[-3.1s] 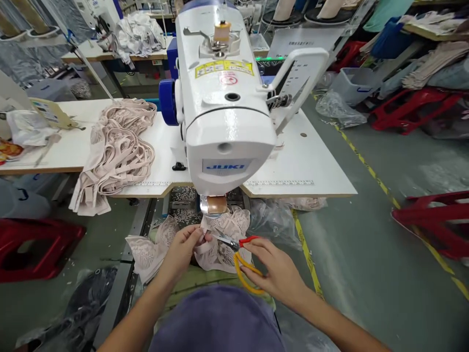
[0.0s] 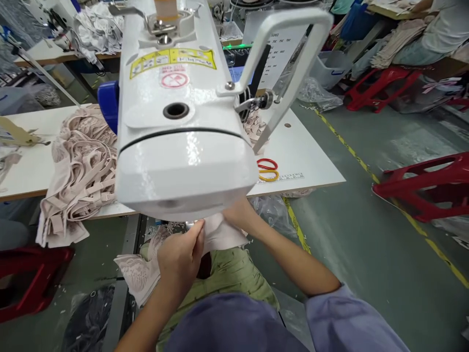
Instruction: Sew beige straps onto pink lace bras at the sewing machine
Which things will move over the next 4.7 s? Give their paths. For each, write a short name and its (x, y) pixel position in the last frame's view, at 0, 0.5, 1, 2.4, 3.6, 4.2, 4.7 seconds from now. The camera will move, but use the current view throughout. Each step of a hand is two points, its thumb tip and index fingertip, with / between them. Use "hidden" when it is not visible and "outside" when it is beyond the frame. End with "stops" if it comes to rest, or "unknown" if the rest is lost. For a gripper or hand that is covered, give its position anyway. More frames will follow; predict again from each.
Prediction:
pink lace bra: (220, 233) (218, 233) (221, 233) (223, 229) (218, 274) (223, 280) (222, 291)
left hand: (200, 232)/(201, 223) (197, 229)/(198, 225) (198, 228)/(198, 224) (198, 229)/(199, 221) (206, 267)/(206, 263) (206, 297)/(209, 299) (205, 305)/(207, 314)

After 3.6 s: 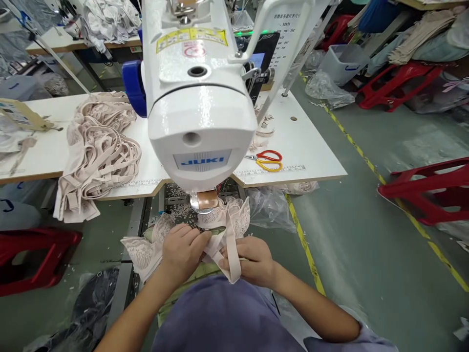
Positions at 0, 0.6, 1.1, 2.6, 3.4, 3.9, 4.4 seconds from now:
pink lace bra: (218, 244) (223, 248) (221, 256) (214, 236) (241, 264) (231, 259) (228, 260)
left hand: (208, 239)/(208, 236) (207, 261)/(210, 263) (206, 268)/(207, 275) (182, 241)/(185, 238) (236, 236)/(232, 248) (223, 232)/(226, 237) (217, 234)/(219, 240)
right hand: (227, 265)/(219, 267) (230, 278)/(223, 275) (228, 288)/(223, 286) (248, 204)/(255, 211) (241, 142)/(244, 143) (234, 145)/(238, 145) (239, 142)/(240, 137)

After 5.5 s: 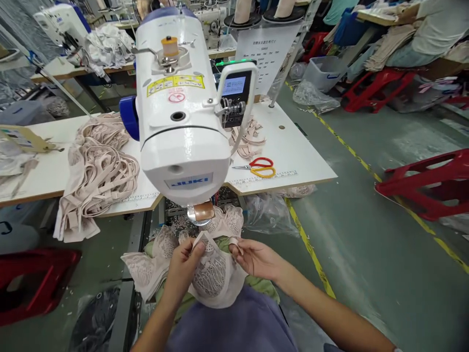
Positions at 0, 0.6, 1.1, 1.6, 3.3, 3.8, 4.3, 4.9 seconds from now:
pink lace bra: (215, 271) (220, 286) (220, 276) (230, 262) (213, 240) (216, 240) (219, 240) (218, 232)
beige bra strap: (234, 242) (219, 246) (234, 230) (221, 241) hidden hidden hidden (191, 215)
left hand: (204, 243)/(205, 253) (213, 254)/(213, 245) (210, 246)/(212, 257) (218, 256)/(217, 260) (204, 218)/(209, 211) (207, 218)/(211, 214) (205, 219)/(210, 212) (200, 225)/(203, 217)
right hand: (236, 245)/(235, 241) (219, 250)/(215, 244) (235, 230)/(230, 231) (218, 238)/(213, 242) unknown

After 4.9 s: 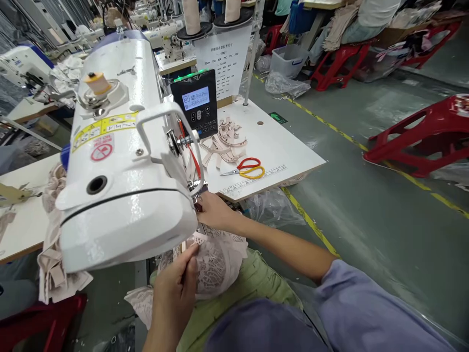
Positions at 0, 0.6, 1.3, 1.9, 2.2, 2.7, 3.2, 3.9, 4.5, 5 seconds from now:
pink lace bra: (216, 262) (222, 259) (219, 254) (220, 252) (222, 252) (214, 254) (210, 259) (211, 262) (240, 306) (204, 313)
beige bra strap: (183, 248) (190, 242) hidden hidden hidden (193, 235) (195, 233) (196, 231) (209, 256) (93, 323)
left hand: (194, 260)/(197, 247) (201, 263)/(204, 243) (211, 258)/(202, 236) (208, 255)/(201, 233) (209, 254)/(202, 232) (182, 252)/(173, 236) (180, 254)/(182, 251) (177, 257)/(176, 251) (194, 271)/(217, 270) (22, 323)/(10, 335)
right hand: (187, 213)/(187, 208) (192, 211)/(190, 210) (193, 211)/(197, 212) (197, 209)/(196, 211) (195, 209)/(193, 210) (203, 215)/(203, 212) (202, 237)/(206, 228) (200, 238)/(204, 227) (221, 288)/(225, 291) (240, 287)/(247, 295)

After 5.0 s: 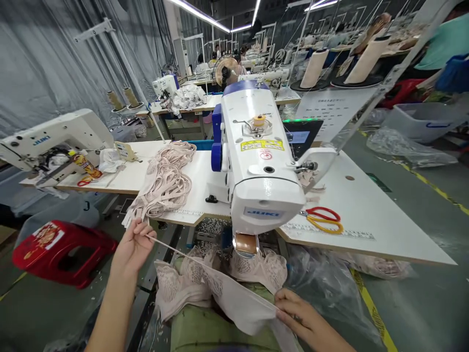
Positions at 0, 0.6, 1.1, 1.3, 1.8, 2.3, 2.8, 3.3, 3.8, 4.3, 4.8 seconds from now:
pink lace bra: (240, 298) (251, 284) (250, 278) (259, 283) (237, 272) (237, 285) (241, 285) (241, 277) (242, 273) (242, 269) (244, 268)
beige bra strap: (167, 246) (212, 274) (253, 292) hidden hidden hidden (253, 279) (252, 272) (256, 280) (263, 281) (271, 283)
left hand: (139, 220)/(138, 221) (199, 248)/(199, 254) (248, 292)/(246, 296) unknown
right hand: (276, 309)/(278, 324) (262, 283)/(262, 284) (254, 290)/(256, 296) (268, 262)/(266, 268) (243, 273)/(240, 279) (255, 296)/(253, 290) (255, 284)/(249, 281) (255, 278)/(252, 276) (264, 291)/(259, 291) (263, 288)/(259, 286) (270, 287)/(272, 282)

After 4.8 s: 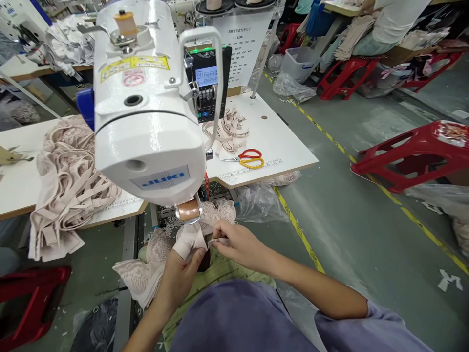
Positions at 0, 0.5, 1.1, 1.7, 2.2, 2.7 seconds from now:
pink lace bra: (191, 241) (195, 238) (198, 244) (190, 238) (178, 225) (177, 221)
beige bra strap: (216, 241) (213, 236) (222, 246) (223, 241) (196, 211) (198, 208)
left hand: (206, 247)/(209, 233) (210, 245)/(212, 238) (208, 234)/(205, 245) (166, 248)/(178, 229) (190, 248)/(186, 222) (185, 234)/(190, 214)
right hand: (216, 243)/(217, 239) (216, 242)/(210, 236) (211, 239)/(209, 242) (210, 235)/(206, 234) (197, 211)/(207, 213) (194, 209)/(194, 210)

